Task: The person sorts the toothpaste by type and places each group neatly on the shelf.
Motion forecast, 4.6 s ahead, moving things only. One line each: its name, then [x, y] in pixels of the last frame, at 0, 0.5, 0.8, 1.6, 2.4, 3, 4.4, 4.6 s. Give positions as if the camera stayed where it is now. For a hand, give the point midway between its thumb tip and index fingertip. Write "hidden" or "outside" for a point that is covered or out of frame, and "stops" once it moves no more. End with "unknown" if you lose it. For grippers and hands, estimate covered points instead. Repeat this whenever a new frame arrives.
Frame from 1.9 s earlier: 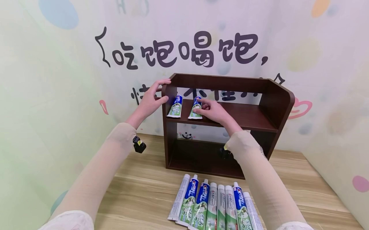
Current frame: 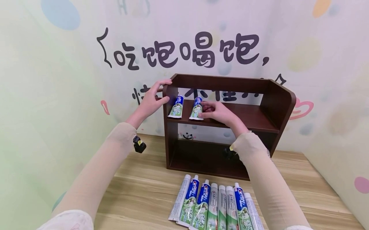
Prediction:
right hand: [199, 109] [199, 109] [200, 106] [223, 110] [240, 148] [241, 168] [238, 204] [238, 204]

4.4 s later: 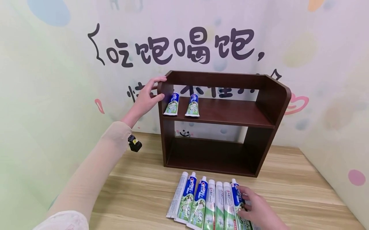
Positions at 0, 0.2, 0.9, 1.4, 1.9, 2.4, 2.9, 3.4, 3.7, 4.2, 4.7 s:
blue and green Crest toothpaste tube: [239, 205] [239, 206] [238, 206] [238, 206] [238, 206] [239, 205] [237, 197] [236, 177] [235, 162] [231, 135] [226, 110]
right hand: [235, 200] [235, 200] [233, 197] [233, 195] [237, 197] [237, 195] [236, 187] [236, 166] [235, 152] [231, 126] [227, 104]

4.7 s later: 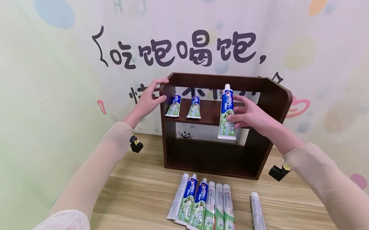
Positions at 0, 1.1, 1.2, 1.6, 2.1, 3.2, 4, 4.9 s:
blue and green Crest toothpaste tube: [227, 112] [221, 103] [220, 104] [220, 106] [219, 108] stops
right hand: [228, 106] [223, 96] [222, 97] [221, 99] [219, 102] [217, 105] [220, 107] [219, 108]

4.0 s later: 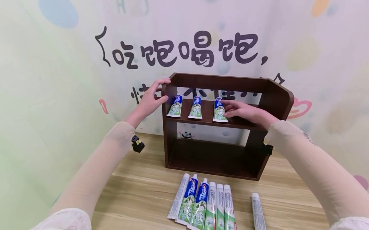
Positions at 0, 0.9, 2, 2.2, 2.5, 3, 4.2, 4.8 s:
right hand: [221, 107] [221, 108] [226, 99] [227, 96] [226, 99] [225, 112] [204, 164] [196, 185]

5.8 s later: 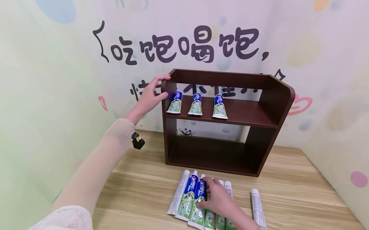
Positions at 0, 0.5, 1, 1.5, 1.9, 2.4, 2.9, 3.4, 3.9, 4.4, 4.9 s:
blue and green Crest toothpaste tube: [199, 201] [197, 200] [195, 199] [196, 199] [197, 195] [198, 193] [198, 187] [198, 185] [199, 183] [203, 175] [213, 164]
right hand: [198, 192] [192, 189] [190, 187] [192, 185] [194, 187] [195, 185] [196, 179] [198, 180] [199, 179] [204, 171] [215, 161]

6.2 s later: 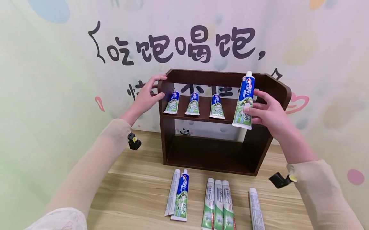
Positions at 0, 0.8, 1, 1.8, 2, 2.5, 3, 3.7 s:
blue and green Crest toothpaste tube: [245, 101] [241, 95] [239, 98] [239, 104] [239, 106] stops
right hand: [248, 98] [243, 92] [240, 95] [238, 100] [239, 101] stops

